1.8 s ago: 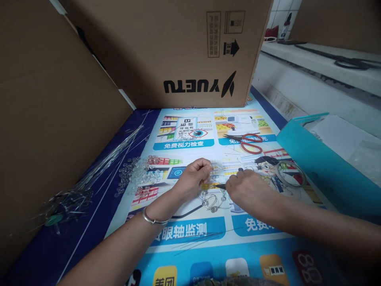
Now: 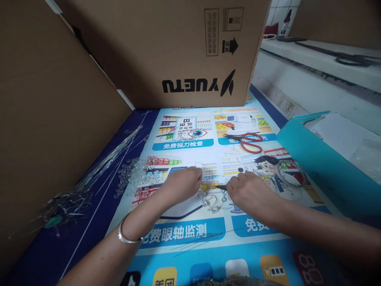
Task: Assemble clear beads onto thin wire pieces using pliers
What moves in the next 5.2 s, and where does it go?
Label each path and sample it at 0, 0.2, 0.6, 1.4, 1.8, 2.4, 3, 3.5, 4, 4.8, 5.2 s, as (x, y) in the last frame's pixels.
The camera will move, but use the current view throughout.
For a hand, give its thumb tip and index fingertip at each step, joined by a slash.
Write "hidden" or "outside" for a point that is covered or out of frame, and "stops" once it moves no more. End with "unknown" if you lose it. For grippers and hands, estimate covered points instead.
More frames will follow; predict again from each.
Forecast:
yellow-handled pliers: (225, 188) (225, 187) (226, 186) (225, 186) (226, 186) (228, 185) (230, 178) (235, 177) (233, 181) stops
wire piece with clear beads: (210, 199) (210, 199) (212, 199) (212, 199) (212, 199) (213, 196) (216, 191) (215, 188) (216, 189) stops
left hand: (200, 179)/(199, 183) (206, 180)/(206, 182) (209, 179)/(208, 181) (208, 178)/(209, 181) (210, 178)/(210, 182) (210, 175)/(209, 179) (209, 175)/(211, 176) (210, 173)/(210, 173) (211, 176)/(211, 176) stops
right hand: (239, 189)/(237, 191) (238, 188)/(236, 190) (238, 189)/(236, 189) (240, 187)/(237, 190) (241, 188)/(239, 191) (245, 186)/(241, 191) (232, 182)/(233, 173) (235, 180)/(238, 181) (235, 186)/(241, 182) stops

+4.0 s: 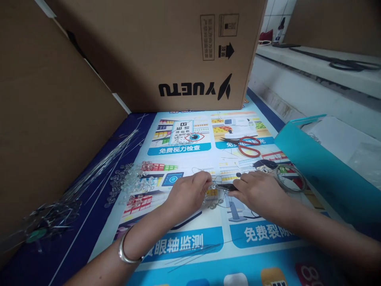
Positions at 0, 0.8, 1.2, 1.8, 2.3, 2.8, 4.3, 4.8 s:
yellow-handled pliers: (231, 188) (231, 190) (232, 190) (231, 190) (238, 181) (234, 191) (231, 196) (235, 182)
wire piece with clear beads: (213, 197) (212, 199) (212, 199) (213, 201) (213, 199) (215, 200) (214, 205) (209, 201)
left hand: (208, 183)/(207, 182) (208, 184)/(209, 185) (207, 184)/(209, 184) (210, 185)/(210, 188) (210, 183)/(209, 187) (210, 183)/(209, 187) (214, 188)/(213, 194) (209, 183)/(208, 187)
right hand: (232, 193)/(239, 189) (232, 196)/(240, 194) (232, 195)/(240, 192) (231, 195)/(239, 191) (237, 185)/(242, 185) (232, 199)/(237, 198) (234, 207)/(233, 204) (235, 188)/(233, 185)

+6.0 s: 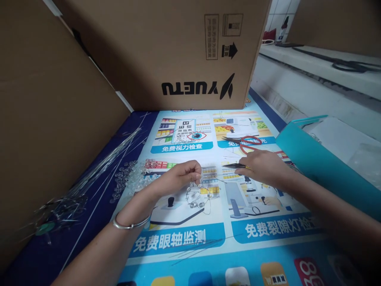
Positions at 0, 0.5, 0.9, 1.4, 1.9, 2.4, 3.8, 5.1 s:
yellow-handled pliers: (239, 166) (233, 173) (216, 165) (207, 165) (229, 165) (223, 176) (226, 173) (219, 179)
wire piece with clear beads: (198, 195) (201, 199) (191, 192) (189, 188) (194, 192) (204, 195) (206, 193) (204, 196)
left hand: (200, 175)/(200, 178) (204, 178)/(203, 181) (195, 173)/(193, 176) (192, 171)/(191, 173) (196, 171)/(197, 173) (205, 172)/(204, 175) (211, 173)/(207, 183) (204, 166)/(207, 174)
right hand: (238, 170)/(245, 167) (236, 176)/(241, 170) (216, 169)/(224, 164) (210, 167)/(216, 165) (228, 170)/(236, 166) (224, 181)/(231, 177) (226, 177)/(234, 178) (220, 185)/(223, 181)

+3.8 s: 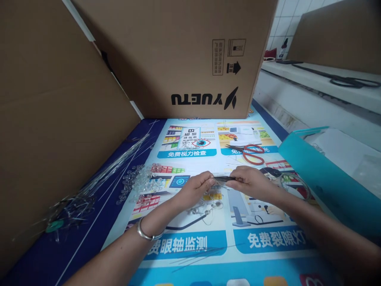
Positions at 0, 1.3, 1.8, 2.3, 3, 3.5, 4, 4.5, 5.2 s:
yellow-handled pliers: (229, 180) (222, 185) (222, 188) (225, 182) (226, 182) (230, 182) (224, 186) (223, 187) (228, 195)
wire piece with clear beads: (208, 199) (207, 202) (206, 203) (210, 200) (212, 199) (213, 198) (216, 203) (217, 206) (212, 194)
left hand: (214, 179)/(210, 188) (207, 172)/(210, 180) (207, 172)/(210, 179) (210, 174)/(213, 179) (212, 181)/(211, 183) (212, 177)/(211, 181) (216, 180)/(215, 182) (214, 180)/(213, 183) (209, 176)/(209, 181)
right hand: (229, 183)/(236, 185) (222, 191)/(226, 187) (221, 193)/(226, 189) (222, 186)/(230, 191) (225, 185)/(233, 190) (225, 192)/(229, 184) (223, 190)/(223, 187) (222, 191)/(223, 190) (229, 200)/(235, 197)

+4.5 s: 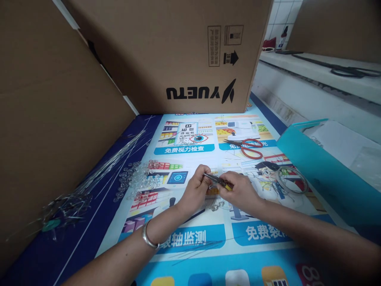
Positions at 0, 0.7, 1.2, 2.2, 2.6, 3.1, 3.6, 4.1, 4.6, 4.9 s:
yellow-handled pliers: (221, 182) (226, 190) stops
wire piece with clear beads: (215, 200) (210, 189) (210, 190) (212, 190) stops
right hand: (220, 185)/(221, 185) (227, 194)/(233, 191) (225, 189)/(233, 187) (225, 191)/(232, 190) (224, 193)/(232, 193) (225, 193)/(233, 193) (224, 193)/(233, 192) stops

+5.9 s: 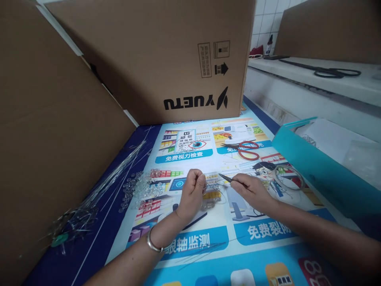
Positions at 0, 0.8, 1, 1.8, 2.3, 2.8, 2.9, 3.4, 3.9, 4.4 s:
yellow-handled pliers: (232, 181) (233, 186) (233, 185) (234, 186) (230, 186) (229, 187) (228, 188) (227, 190) (228, 191) (231, 191)
wire piece with clear beads: (211, 191) (211, 188) (212, 189) (216, 192) (216, 194) (216, 196) (216, 197) (216, 199) (215, 200) (214, 197)
left hand: (203, 175)/(204, 180) (200, 174)/(202, 178) (202, 175)/(203, 179) (210, 179)/(211, 181) (212, 180)/(213, 182) (214, 181)/(214, 182) (214, 181)/(213, 182) (213, 184)/(215, 186) (217, 188)/(219, 187) (209, 179)/(210, 182)
right hand: (232, 182)/(233, 188) (233, 189)/(239, 185) (233, 189)/(239, 186) (235, 189)/(241, 186) (238, 188)/(239, 186) (237, 189)/(238, 187) (237, 189)/(237, 187) (236, 191)/(237, 189) (235, 193)/(237, 192) (232, 194)/(238, 189)

